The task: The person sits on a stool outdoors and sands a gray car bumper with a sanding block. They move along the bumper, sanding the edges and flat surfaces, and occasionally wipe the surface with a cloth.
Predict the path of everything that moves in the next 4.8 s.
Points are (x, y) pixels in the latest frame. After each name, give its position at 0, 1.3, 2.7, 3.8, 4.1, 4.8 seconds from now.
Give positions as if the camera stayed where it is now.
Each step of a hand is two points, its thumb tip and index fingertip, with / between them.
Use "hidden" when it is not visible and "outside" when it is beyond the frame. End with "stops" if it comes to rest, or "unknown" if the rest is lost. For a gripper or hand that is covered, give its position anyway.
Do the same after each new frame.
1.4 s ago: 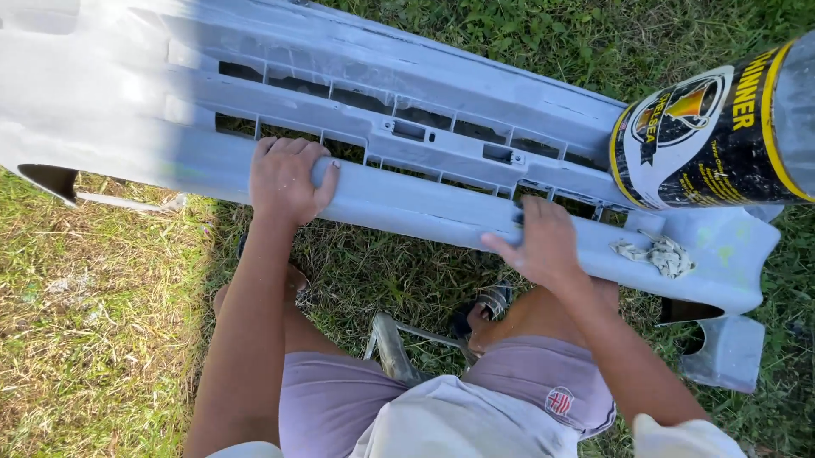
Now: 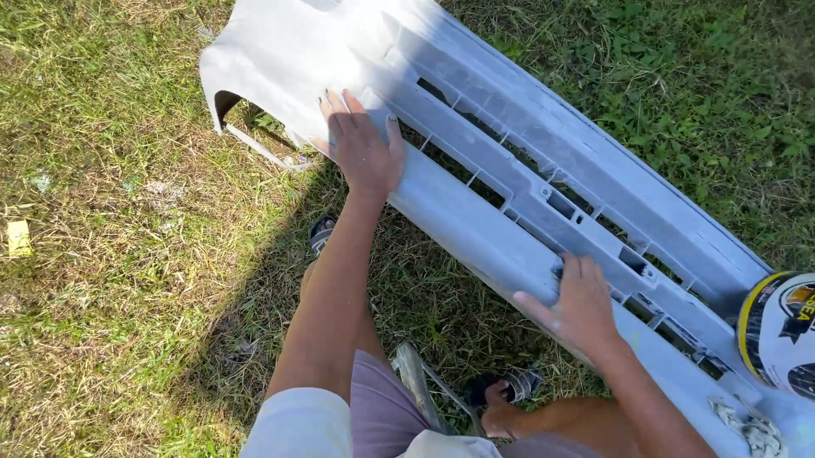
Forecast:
dark gray sanding block: (560, 270) (428, 172) (411, 163) (379, 134) (413, 165) (364, 129)
left hand: (390, 118)/(358, 115) (379, 97)/(346, 47) (317, 80)/(276, 75) (318, 76)/(305, 93) (325, 78)/(293, 76) (321, 73)/(289, 70)
right hand: (513, 296)/(559, 260) (382, 220)/(436, 167) (381, 220)/(419, 154) (352, 190)/(388, 123) (374, 220)/(421, 156) (339, 182)/(373, 119)

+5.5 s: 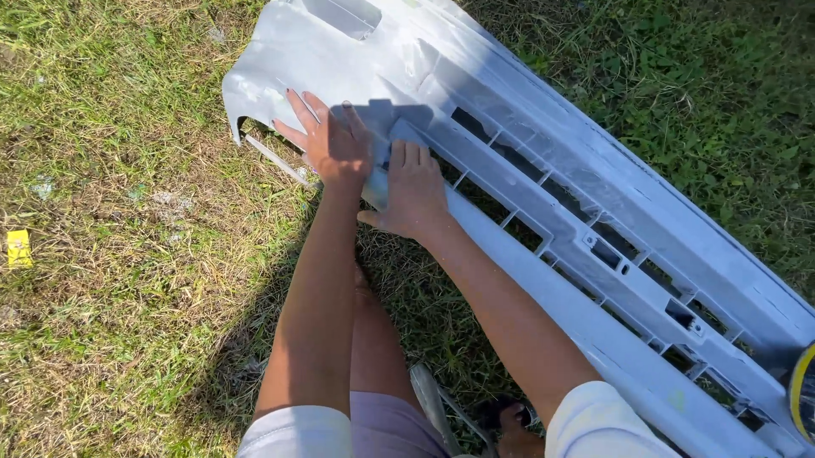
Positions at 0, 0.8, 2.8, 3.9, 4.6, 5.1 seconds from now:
dark gray sanding block: (387, 163) (501, 244) (629, 352) outside (668, 304) (631, 254)
left hand: (357, 100)/(319, 98) (346, 88)/(342, 108) (354, 106)/(319, 100) (658, 414)/(677, 357) (613, 300)/(596, 223) (577, 305)/(579, 231)
right hand: (360, 215)/(396, 144) (464, 297)/(507, 225) (610, 374)/(627, 345) outside (659, 323)/(653, 293) (623, 277)/(623, 248)

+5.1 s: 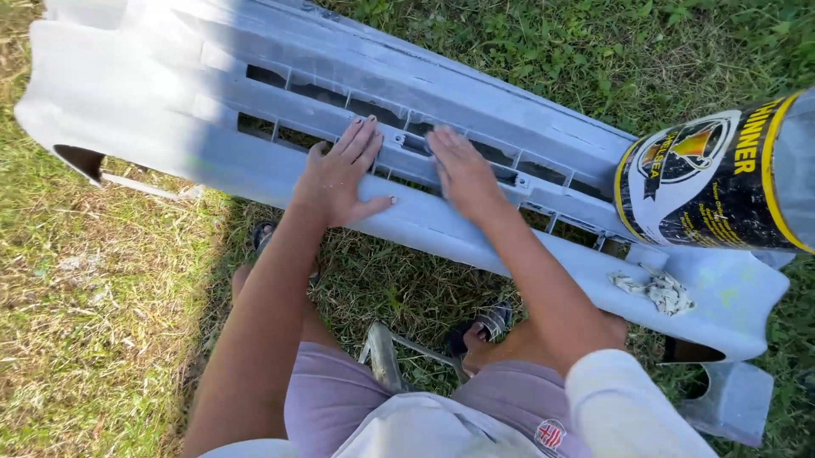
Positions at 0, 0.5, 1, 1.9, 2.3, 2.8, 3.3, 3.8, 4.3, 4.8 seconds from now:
dark gray sanding block: (434, 140) (417, 141) (465, 171) (468, 175) (461, 179) (449, 158) (422, 130) (519, 188) (430, 166) (448, 177)
left hand: (392, 200)/(378, 136) (392, 198)/(380, 135) (393, 193)/(380, 131) (395, 189)/(382, 130) (393, 190)/(380, 129) (393, 189)/(378, 130) (388, 181)/(366, 120) (385, 175)/(359, 116) stops
right hand: (436, 163)/(426, 137) (423, 165)/(415, 138) (462, 192)/(453, 161) (468, 194)/(459, 164) (465, 193)/(453, 166) (446, 183)/(439, 150) (423, 152)/(417, 126) (511, 183)/(511, 175) (404, 172)/(441, 167) (424, 177)/(464, 174)

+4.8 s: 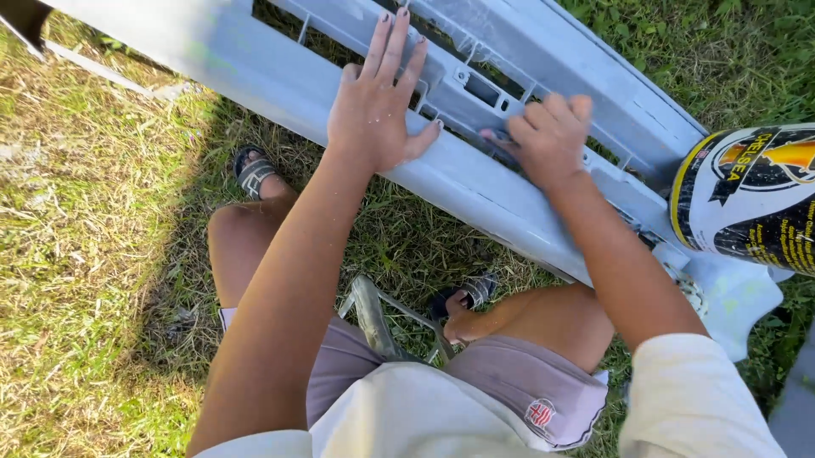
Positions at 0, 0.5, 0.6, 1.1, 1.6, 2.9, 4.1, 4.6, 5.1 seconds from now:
dark gray sanding block: (507, 137) (519, 142) (478, 130) (562, 176) (519, 149) (565, 218) (497, 146) (544, 163) (527, 154)
left hand: (441, 118)/(424, 37) (445, 150)/(429, 44) (442, 147)/(430, 47) (434, 142)/(420, 48) (434, 141)/(423, 45) (531, 251)/(530, 233) (406, 90)/(381, 18) (404, 87)/(378, 14) (398, 86)/(377, 13)
right hand: (479, 132)/(525, 138) (521, 128)/(546, 151) (475, 115)/(508, 124) (542, 169)/(581, 180) (498, 152)/(543, 149) (555, 198)/(550, 208) (472, 144)/(513, 137) (507, 156)/(557, 158) (490, 142)/(540, 144)

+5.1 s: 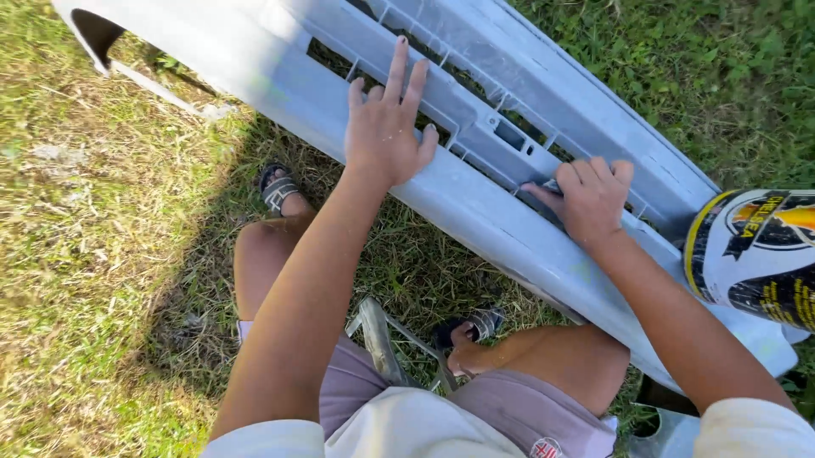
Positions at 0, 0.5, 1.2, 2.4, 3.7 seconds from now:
dark gray sanding block: (550, 187) (557, 189) (475, 132) (482, 127) hidden
right hand: (516, 174)/(563, 179) (522, 182)/(573, 183) (458, 141)/(503, 126) (461, 137)/(502, 128) unknown

